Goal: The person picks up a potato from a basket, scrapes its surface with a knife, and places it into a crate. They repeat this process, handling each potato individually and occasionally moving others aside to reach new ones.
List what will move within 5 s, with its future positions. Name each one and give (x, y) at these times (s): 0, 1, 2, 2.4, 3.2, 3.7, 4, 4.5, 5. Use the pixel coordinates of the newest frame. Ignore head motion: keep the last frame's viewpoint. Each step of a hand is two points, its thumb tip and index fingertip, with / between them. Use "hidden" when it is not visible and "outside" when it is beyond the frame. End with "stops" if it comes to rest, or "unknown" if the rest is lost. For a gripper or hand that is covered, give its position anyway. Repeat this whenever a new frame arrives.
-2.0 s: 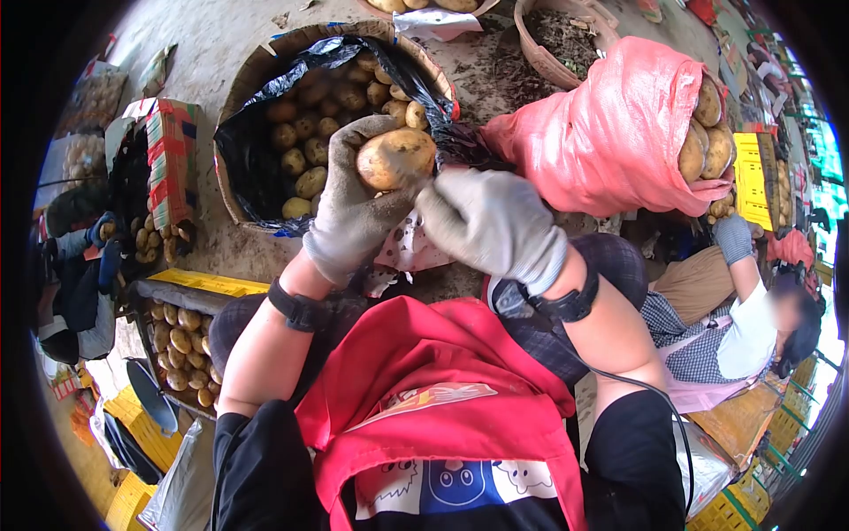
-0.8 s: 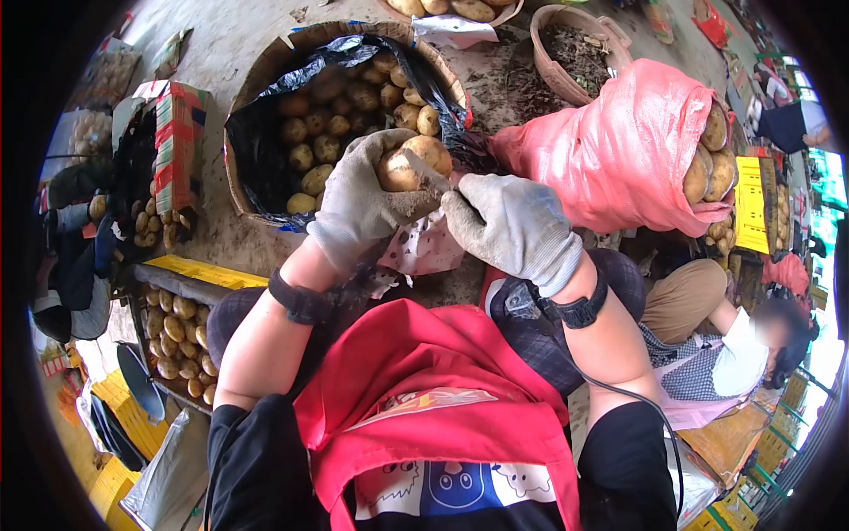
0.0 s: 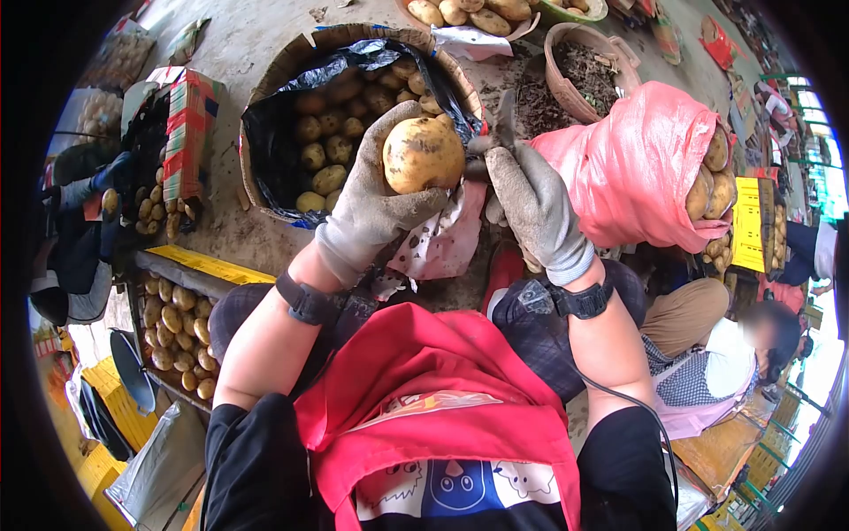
small knife: (504, 127) (443, 199) (535, 146) (512, 120) (467, 140) (410, 198) (455, 148) (469, 130) (448, 158)
yellow potato: (423, 155) (437, 177) hidden hidden hidden hidden hidden hidden hidden
large oval potato: hidden hidden hidden hidden (369, 142) (413, 178) (417, 174) (426, 161) (420, 163)
left hand: (449, 199)/(417, 110) (467, 214)/(444, 137) (164, 235)/(171, 215) (333, 179)/(320, 168) (370, 142)/(374, 137) (384, 149)/(424, 166) (380, 150)/(434, 174) (387, 140)/(445, 145) (419, 165)/(452, 150)
right hand: (494, 159)/(482, 142) (460, 225)/(479, 224) (518, 192)/(521, 195) (507, 145)/(512, 140) (485, 173)/(489, 167) (434, 214)/(457, 220) (456, 187)/(468, 193) (465, 166)/(480, 175) (450, 192)/(472, 200)

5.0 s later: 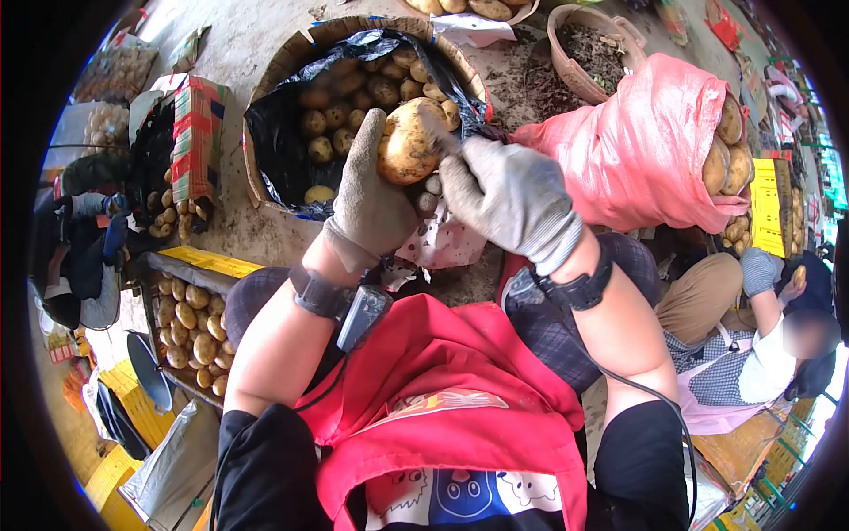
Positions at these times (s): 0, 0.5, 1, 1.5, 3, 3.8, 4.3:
small knife: (440, 134) (446, 132) (427, 184) (415, 179) (419, 215) (354, 236) (368, 226)
large oval potato: (411, 141) (416, 156) (430, 152) (407, 150) (201, 353) (188, 370) hidden
left hand: (408, 142)/(445, 126) (380, 127)/(438, 122) (402, 136)/(433, 123) (386, 129)/(434, 131) (208, 358)/(190, 360) (197, 377)/(191, 377) (175, 344)/(168, 350)
right hand: (445, 169)/(470, 177) (454, 172)/(474, 187) (452, 198)/(475, 205) (434, 199)/(461, 201) (424, 229)/(431, 248) (358, 248)/(371, 260) (371, 242)/(383, 258)

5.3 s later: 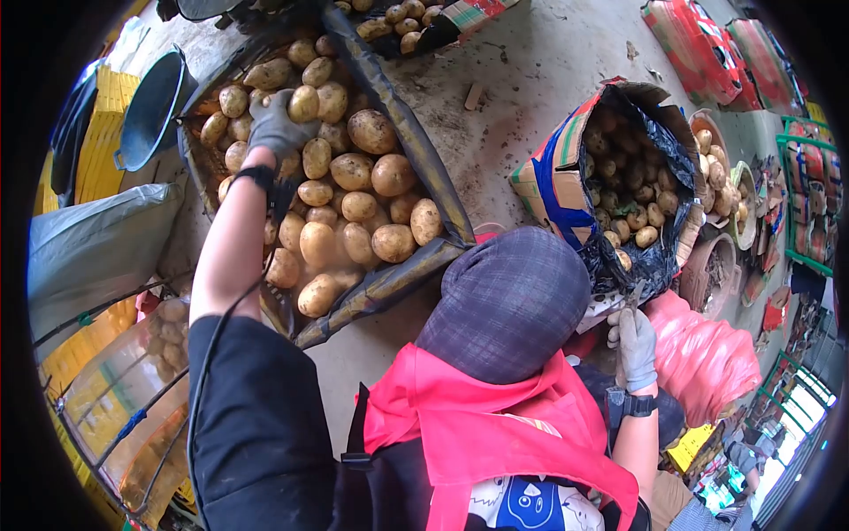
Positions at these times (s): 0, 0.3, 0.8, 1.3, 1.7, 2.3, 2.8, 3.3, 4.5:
small knife: (633, 301) (629, 294) (625, 298) (644, 300) (734, 313) (742, 318) (743, 330) (742, 354) (723, 331)
dirt-speckled yellow potato: hidden hidden hidden hidden hidden hidden (694, 287) (728, 354) (713, 326)
left hand: (315, 125)/(295, 90) (387, 222)/(363, 169) (298, 213)/(289, 199) (225, 160)/(207, 145) (436, 83)/(435, 64) (624, 266)/(619, 257) (690, 307)/(692, 278) (715, 381)/(739, 331) (706, 354)/(720, 310)
right hand: (626, 310)/(614, 320) (621, 307)/(610, 318) (620, 310)/(608, 321) (639, 311)/(625, 319) (730, 325)/(711, 317) (736, 337)/(734, 329) (734, 345)/(730, 340) (730, 367)/(724, 365) (714, 349)/(706, 348)

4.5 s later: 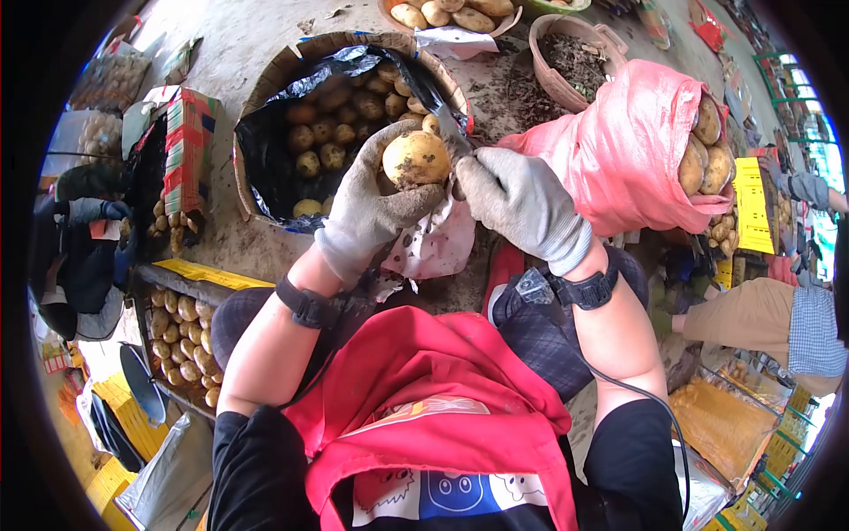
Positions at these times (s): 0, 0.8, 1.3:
small knife: (452, 138) (443, 141) (440, 158)
right hand: (462, 173)/(470, 179) (444, 176)/(465, 193) (449, 193)/(471, 202)

